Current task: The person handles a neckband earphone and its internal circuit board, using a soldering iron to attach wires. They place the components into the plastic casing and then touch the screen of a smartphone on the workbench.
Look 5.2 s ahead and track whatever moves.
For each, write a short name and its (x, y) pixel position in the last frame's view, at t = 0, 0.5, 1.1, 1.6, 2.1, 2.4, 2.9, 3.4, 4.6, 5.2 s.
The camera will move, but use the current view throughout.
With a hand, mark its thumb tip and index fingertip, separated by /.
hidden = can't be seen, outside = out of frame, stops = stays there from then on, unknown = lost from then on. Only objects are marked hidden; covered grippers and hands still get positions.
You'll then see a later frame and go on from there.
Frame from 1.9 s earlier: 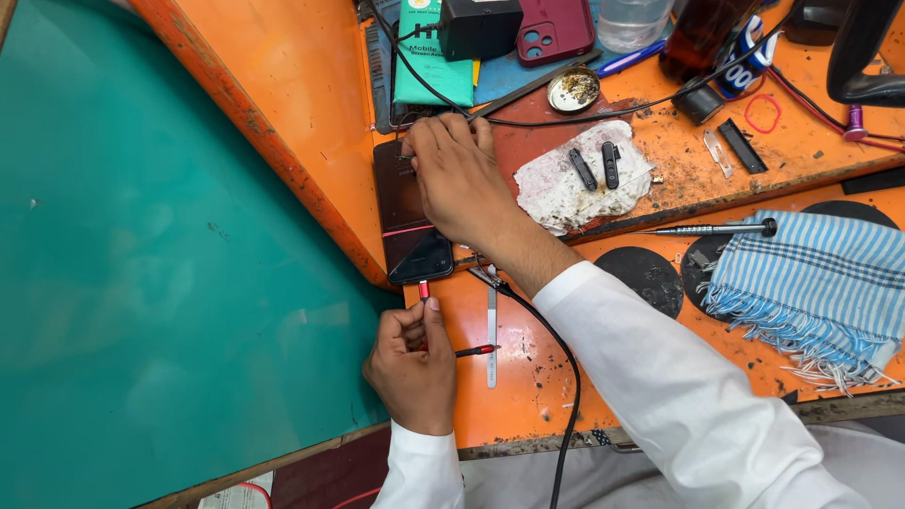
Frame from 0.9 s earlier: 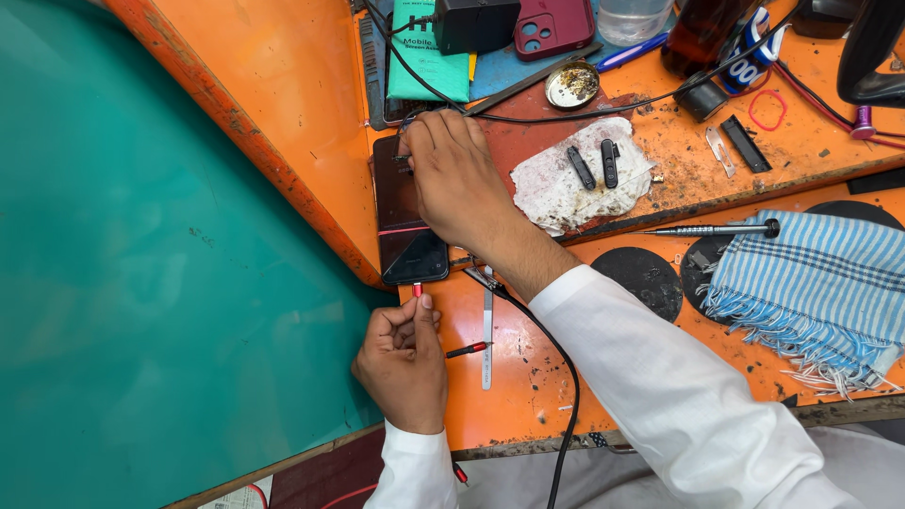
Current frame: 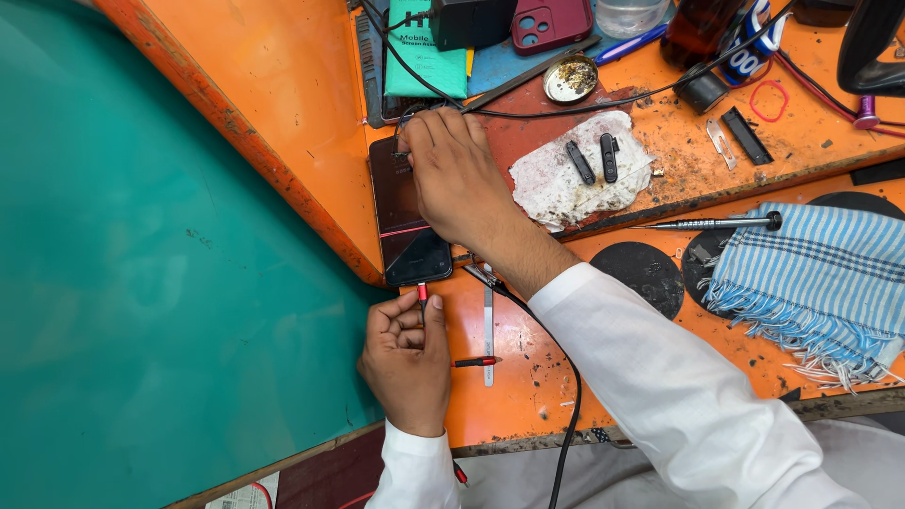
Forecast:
black smartphone with red rubber band: (406, 212) (406, 212) (412, 208) (417, 210) (401, 213) (398, 212) (377, 185) (380, 191) (401, 162) (411, 149)
red charging cable: (423, 294) (422, 297) (429, 292) (432, 298) (438, 318) (434, 318) (419, 310) (423, 311) (403, 283) (411, 268)
black neckband earphone with exposed circuit board: (499, 287) (498, 286) (499, 283) (499, 312) (505, 326) (503, 326) (502, 373) (518, 370) (516, 363) (525, 351)
left hand: (435, 300)/(420, 302) (442, 307)/(415, 303) (406, 293)/(390, 279) (418, 280)/(426, 273) (425, 306)/(429, 292) (421, 307)/(425, 294) (406, 281)/(407, 262) (407, 283)/(409, 266) (412, 293)/(395, 273) (409, 277)/(415, 264)
right hand: (423, 159)/(408, 143) (418, 142)/(414, 132) (439, 135)/(437, 117) (453, 174)/(429, 175) (473, 189)/(441, 182) (460, 199)/(432, 189) (416, 276)/(397, 253) (418, 277)/(399, 249) (409, 241)/(391, 220) (419, 227)/(400, 213)

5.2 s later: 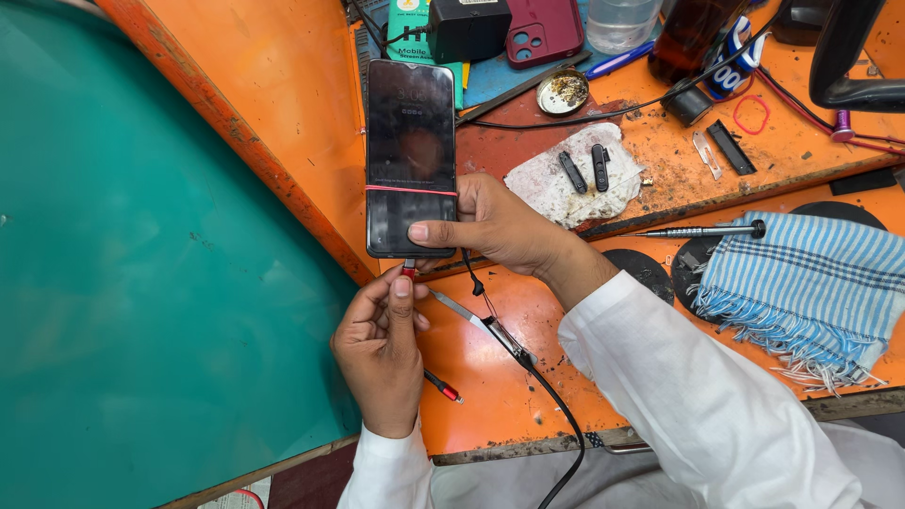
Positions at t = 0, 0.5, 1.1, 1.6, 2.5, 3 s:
black smartphone with red rubber band: (412, 158) (410, 159) (404, 167) (392, 184) (411, 200) (412, 210)
red charging cable: (409, 274) (407, 277) (407, 282) (408, 287) (411, 300) (412, 293)
black neckband earphone with exposed circuit board: (520, 356) (524, 357) (531, 358) (536, 363) (517, 336) (510, 328)
right hand: (418, 234)/(399, 221) (416, 248)/(399, 229) (411, 262)/(398, 248) (407, 272)/(391, 247) (434, 173)/(439, 174) (473, 171)/(429, 132)

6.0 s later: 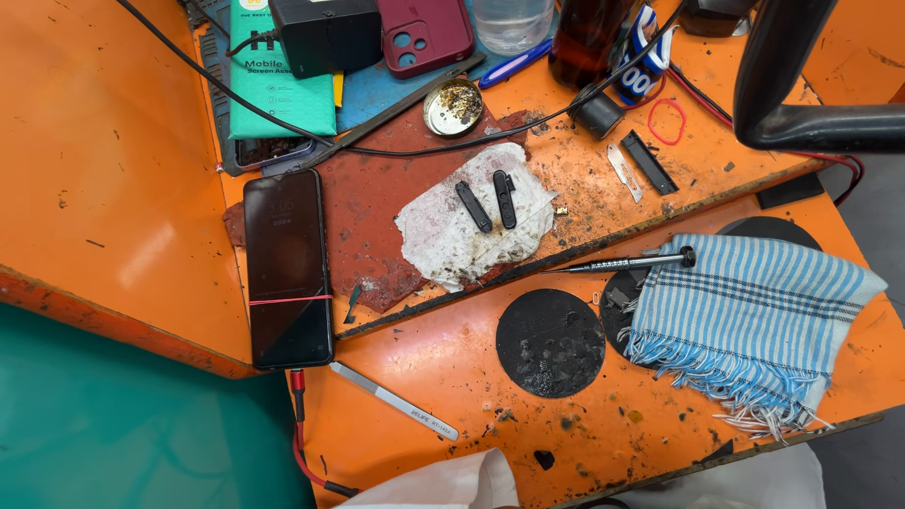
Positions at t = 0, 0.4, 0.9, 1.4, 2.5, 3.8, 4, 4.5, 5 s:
black neckband earphone with exposed circuit board: hidden (639, 501) (657, 486) (634, 471) (632, 472) (669, 471) (665, 491) outside (683, 499)
right hand: (674, 499)/(674, 488) (685, 492)/(685, 490) (690, 477)/(695, 477) (666, 471)/(683, 466) (671, 468)/(687, 456) (640, 454)/(674, 447) (648, 492)/(672, 477) outside (665, 508)/(673, 502)

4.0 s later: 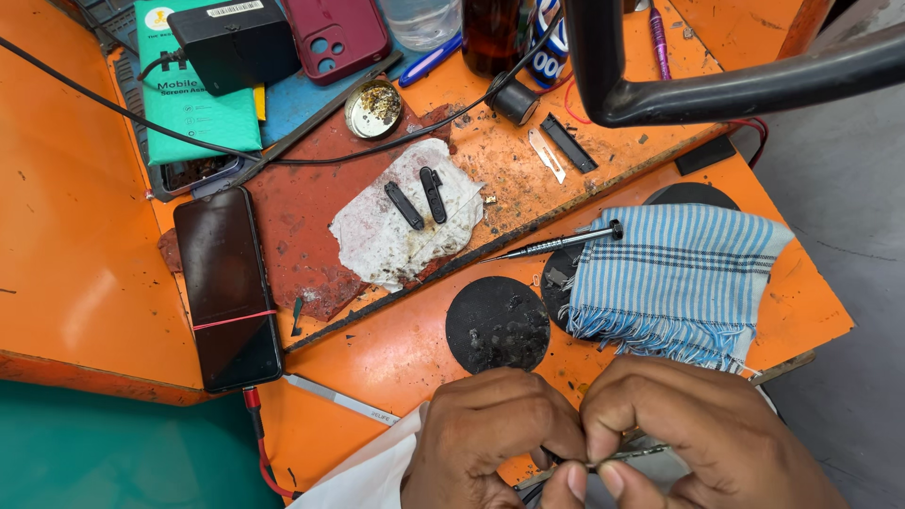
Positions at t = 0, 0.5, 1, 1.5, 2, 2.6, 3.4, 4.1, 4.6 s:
black neckband earphone with exposed circuit board: (601, 460) (621, 478) (613, 466) (612, 466) (600, 473) (612, 454) (608, 447) (603, 465) (595, 422)
left hand: (583, 455)/(560, 452) (577, 506)/(543, 508) (568, 489)/(548, 493) (574, 483)/(551, 488) (549, 479)/(552, 480) (581, 462)/(584, 458) (594, 465)/(576, 436) (569, 468)/(562, 451) (567, 446)/(573, 415)
right hand: (588, 462)/(613, 444) (632, 491)/(634, 487) (602, 476)/(615, 468) (595, 488)/(611, 467) (626, 472)/(642, 460) (621, 454)/(640, 449) (623, 451)/(632, 443) (631, 457)/(633, 451) (621, 434)/(622, 412)

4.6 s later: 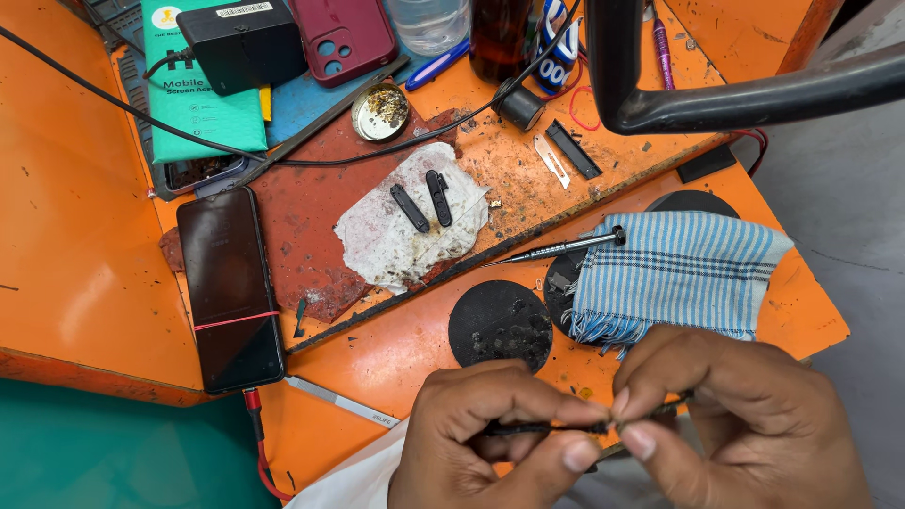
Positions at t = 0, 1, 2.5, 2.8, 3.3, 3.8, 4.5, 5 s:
black neckband earphone with exposed circuit board: (608, 424) (672, 346) (631, 323) (632, 333) (648, 334) (595, 302) (557, 328) (556, 326)
left hand: (581, 448)/(586, 417) (597, 439)/(593, 434) (528, 345)/(532, 328) (540, 350)/(538, 344) (529, 343)/(524, 342) (499, 307)/(490, 274) (536, 345)/(536, 320) (535, 342)/(537, 320)
right hand: (633, 436)/(635, 415) (716, 326)/(716, 305) (626, 345)/(628, 304) (642, 344)/(643, 316) (639, 345)/(640, 313) (634, 319)/(592, 292) (567, 347)/(558, 306) (566, 339)/(559, 322)

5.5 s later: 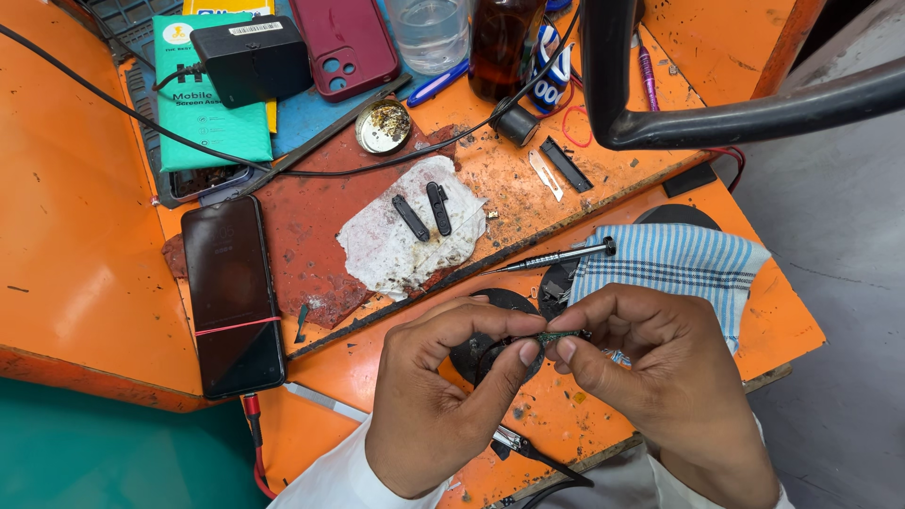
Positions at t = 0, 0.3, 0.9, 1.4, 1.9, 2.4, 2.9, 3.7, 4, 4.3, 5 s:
black neckband earphone with exposed circuit board: (550, 338) (550, 339) (521, 309) (518, 306) (522, 305) (521, 307) (521, 305) (522, 299) (521, 299) (503, 285) (477, 269)
left hand: (537, 349)/(538, 332) (536, 352)/(538, 335) (515, 337)/(517, 280) (510, 338)/(512, 272) (510, 338)/(512, 272) (510, 338)/(512, 275) (510, 337)/(513, 276) (514, 337)/(519, 282) (510, 322)/(517, 282) (501, 306)/(506, 278) (474, 306)/(476, 270)
right hand: (562, 349)/(557, 335) (563, 347)/(558, 336) (545, 313)/(541, 304) (544, 308)/(538, 300) (543, 311)/(539, 300) (545, 310)/(539, 300) (542, 312)/(537, 301) (530, 310)/(532, 296) (529, 311)/(528, 291) (532, 320)/(538, 249) (544, 307)/(544, 269)

